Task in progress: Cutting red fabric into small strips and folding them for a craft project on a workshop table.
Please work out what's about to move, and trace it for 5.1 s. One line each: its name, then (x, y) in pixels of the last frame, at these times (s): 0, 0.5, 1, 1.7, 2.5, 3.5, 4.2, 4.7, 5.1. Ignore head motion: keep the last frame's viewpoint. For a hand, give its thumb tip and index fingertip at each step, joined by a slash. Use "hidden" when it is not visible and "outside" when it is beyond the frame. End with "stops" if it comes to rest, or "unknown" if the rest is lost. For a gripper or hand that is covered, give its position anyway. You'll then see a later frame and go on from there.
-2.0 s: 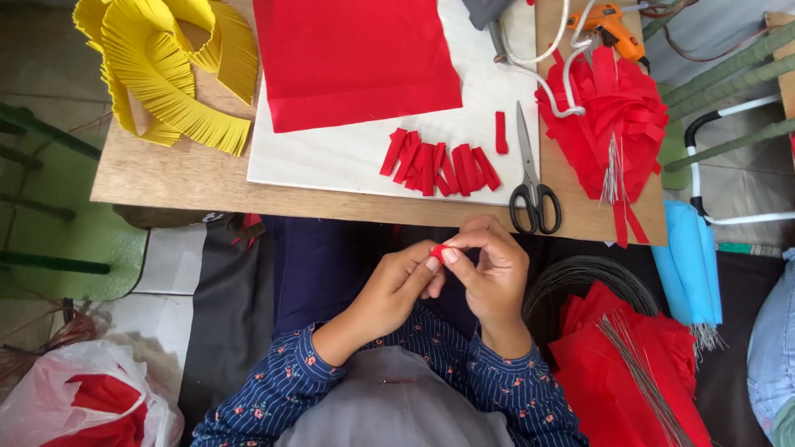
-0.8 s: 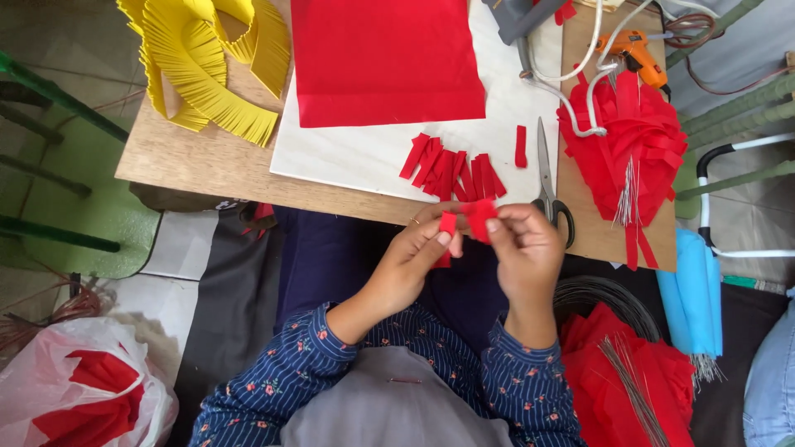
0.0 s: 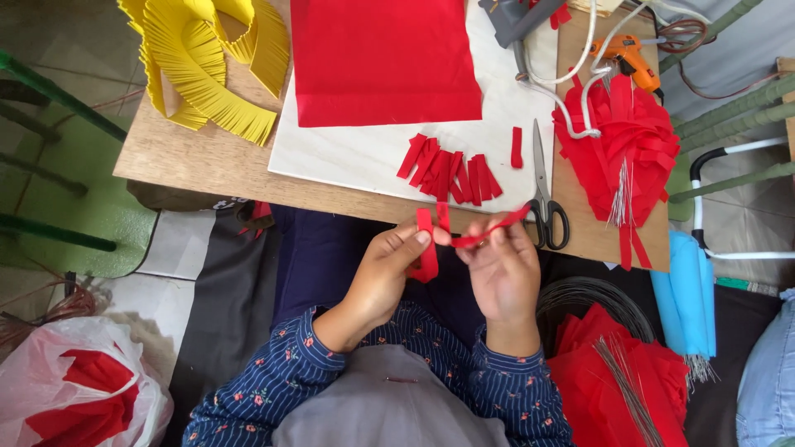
bunch of red fabric strips: (425, 227) (416, 222) (378, 202) (429, 232) (446, 245) (449, 248) (447, 253) (443, 252) (441, 248)
red fabric strip: (487, 231) (474, 251) (493, 240) (466, 241) hidden hidden hidden hidden hidden
left hand: (427, 232)/(444, 235) (423, 232)/(445, 228) (379, 206)/(399, 201) (430, 241)/(447, 249) (440, 255)/(452, 267) (444, 252)/(467, 264) (444, 260)/(450, 276) (442, 257)/(444, 279) (439, 257)/(437, 282)
right hand: (494, 231)/(490, 225) (495, 255)/(505, 245) (550, 258)/(538, 264) (474, 238)/(478, 227) (448, 247)/(461, 239) (450, 242)/(468, 235) (449, 251)/(456, 237) (445, 250)/(448, 239) (446, 250)/(453, 225)

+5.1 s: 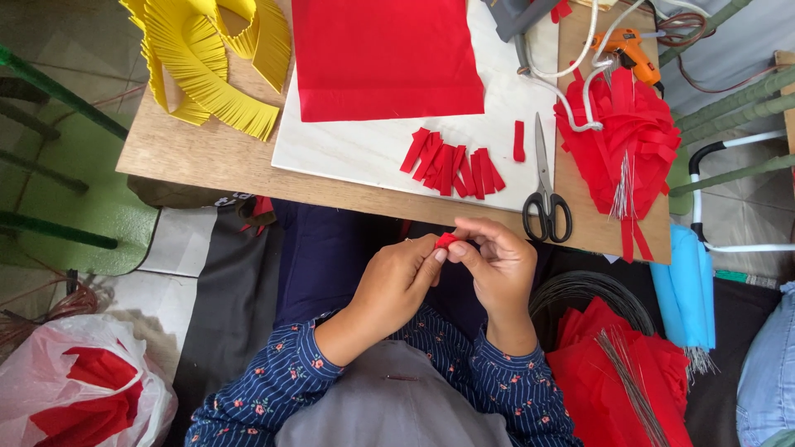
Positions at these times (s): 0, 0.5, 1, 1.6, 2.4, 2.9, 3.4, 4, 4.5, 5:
bunch of red fabric strips: (445, 241) (444, 241) (445, 253) (432, 238) (449, 236) (443, 246) (445, 257) (393, 234) (350, 189) (434, 240)
red fabric strip: (518, 140) (518, 140) (518, 140) (518, 138) (468, 240) (461, 238) (474, 245) (466, 236) (399, 232) hidden
left hand: (443, 250)/(441, 275) (443, 249)/(437, 270) (442, 262)/(437, 288) (428, 244)/(430, 268) (449, 241)/(459, 260) (440, 249)/(455, 265) (447, 262)/(455, 278) (398, 245)/(421, 246) (360, 197)/(379, 185) (439, 254)/(437, 272)
right hand: (450, 242)/(456, 218) (445, 244)/(452, 230) (446, 254)/(442, 241) (516, 169)/(521, 153) (465, 231)/(466, 219) (464, 229)/(464, 234) (471, 239)/(468, 229) (455, 236)/(463, 239) (422, 274)/(421, 267) (453, 258)/(450, 241)

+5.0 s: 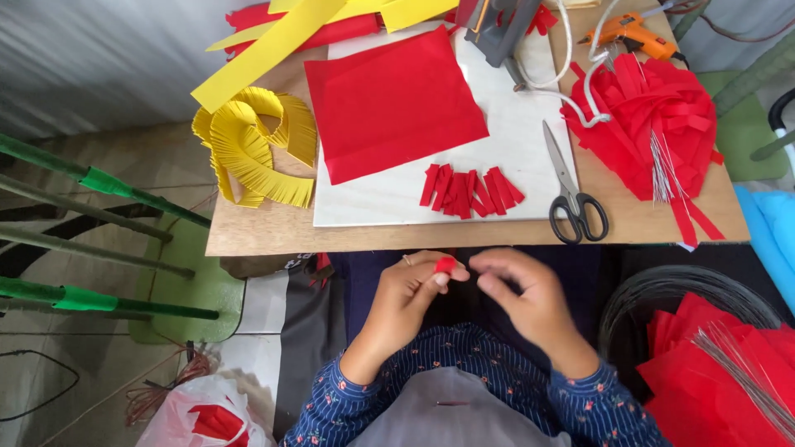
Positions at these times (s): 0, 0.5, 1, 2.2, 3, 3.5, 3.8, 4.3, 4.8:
black-handled scissors: (570, 191) (570, 191) (570, 191) (570, 191) (570, 191) (570, 191) (566, 190) (575, 192) (553, 272)
bunch of red fabric strips: (445, 264) (455, 273) (455, 273) (450, 271) (456, 278) (463, 259) (447, 253) (451, 252) (441, 246)
left hand: (452, 276)/(455, 294) (456, 281)/(463, 300) (456, 281)/(465, 294) (444, 273)/(450, 303) (470, 290)/(481, 256) (461, 265)/(474, 283) (439, 260)/(449, 279) (445, 258)/(457, 280) (437, 253)/(453, 274)
right hand: (477, 278)/(472, 263) (465, 285)/(460, 272) (463, 271)/(458, 271) (461, 263)/(450, 269) (472, 265)/(469, 267) (462, 257)/(462, 261) (558, 217)/(568, 193) (569, 224)/(580, 190) (532, 320)/(522, 281)

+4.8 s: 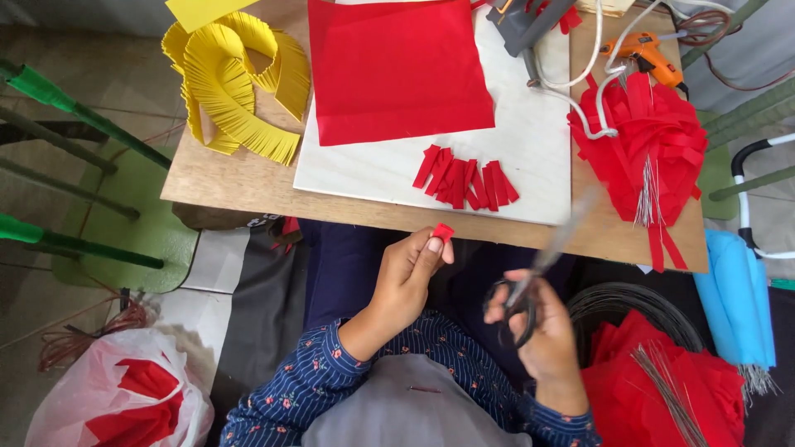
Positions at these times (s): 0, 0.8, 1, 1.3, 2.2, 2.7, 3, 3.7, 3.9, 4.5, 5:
black-handled scissors: (534, 273) (500, 276) (466, 271) (471, 262) (467, 258) (468, 258) (469, 258) (465, 267) (465, 270) (466, 290) (465, 298)
bunch of red fabric strips: (442, 232) (408, 213) (442, 229) (448, 232) (456, 239) (457, 237) (459, 237) (453, 246) (453, 248) (449, 265) (442, 272)
left hand: (437, 239)/(448, 263) (404, 222)/(417, 246) (437, 235)/(444, 261) (444, 238)/(453, 265) (452, 245)/(457, 272) (451, 243)/(456, 270) (452, 242)/(451, 270) (448, 246)/(434, 272) (447, 248)/(434, 273) (443, 262)/(432, 286) (443, 270)/(424, 293)
right hand: (515, 319)/(507, 279) (481, 346)/(474, 271) (450, 342)/(452, 276) (454, 329)/(454, 272) (456, 325)/(452, 278) (454, 320)/(455, 291) (454, 318)/(458, 294) (458, 328)/(460, 307) (461, 334)/(461, 311) (472, 354)/(464, 328) (472, 361)/(465, 333)

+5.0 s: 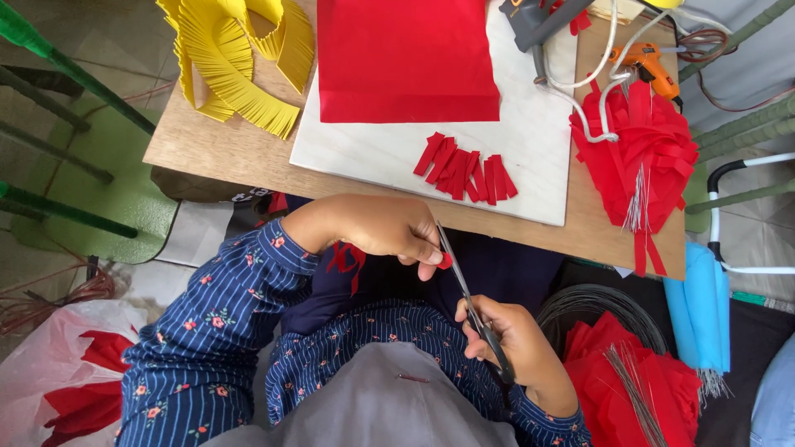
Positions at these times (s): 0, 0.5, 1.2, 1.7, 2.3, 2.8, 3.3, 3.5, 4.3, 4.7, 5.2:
black-handled scissors: (465, 288) (441, 299) (496, 260) (556, 255) (583, 218) (485, 151) (339, 13) outside outside (571, 187) (646, 298)
bunch of red fabric strips: (445, 261) (410, 262) (446, 294) (455, 287) (511, 247) (459, 238) (338, 163) (304, 135) (285, 143) stops
left hand: (446, 258)/(424, 281) (406, 259)/(394, 282) (445, 297)/(436, 313) (410, 292)/(410, 306) (318, 252)/(323, 240) (441, 267)/(453, 279) (320, 250)/(334, 262) (295, 229)/(311, 240) (253, 235)/(241, 211) (341, 210)/(341, 190) (426, 160)/(413, 156)
right hand: (466, 351)/(458, 324) (438, 342)/(436, 328) (449, 299)/(464, 276) (504, 286)/(524, 269) (568, 252)/(576, 232) (504, 186)/(491, 171) (366, 50)/(352, 24) (317, 30)/(303, 4) (333, 11)/outside (525, 198)/(544, 189) (593, 290)/(612, 289)

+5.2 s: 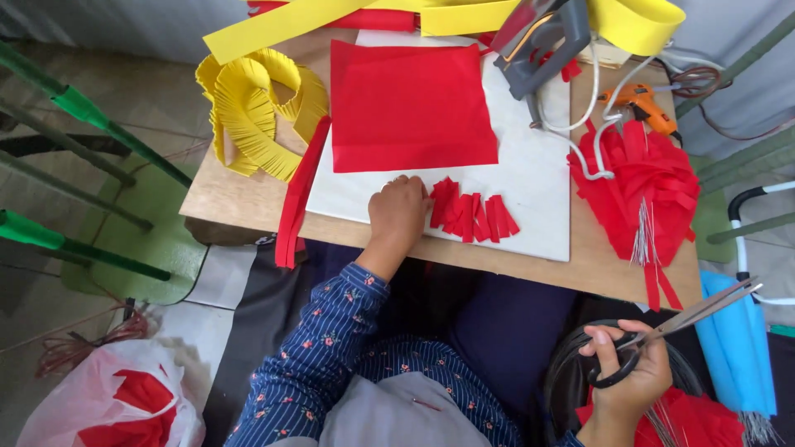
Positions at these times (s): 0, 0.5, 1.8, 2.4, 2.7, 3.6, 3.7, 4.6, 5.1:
black-handled scissors: (653, 334) (556, 257) (542, 259) (464, 319) (469, 307) (414, 181) (422, 200) (536, 224) (501, 239)
red fabric strip: (435, 190) (418, 142) (431, 258) (383, 282) (364, 301) (363, 299) (368, 306) (362, 274) (401, 290)
red fabric strip: (439, 209) (439, 209) (439, 209) (439, 209) (439, 209) (379, 232) (379, 251) (420, 255) (437, 283)
left hand: (430, 202)/(418, 199) (404, 150)/(405, 145) (378, 236)/(387, 232) (339, 222)/(366, 216) (339, 234)/(366, 221) (376, 261)/(376, 255) (393, 263)/(390, 254) (344, 254)/(344, 255) (442, 301)/(439, 291)
right hand: (599, 325)/(619, 324) (513, 278)/(530, 262) (482, 280)/(519, 263) (434, 346)/(449, 332) (445, 331)/(457, 320) (392, 230)/(406, 205) (388, 249)/(407, 222) (469, 250)/(506, 235) (447, 282)/(476, 258)

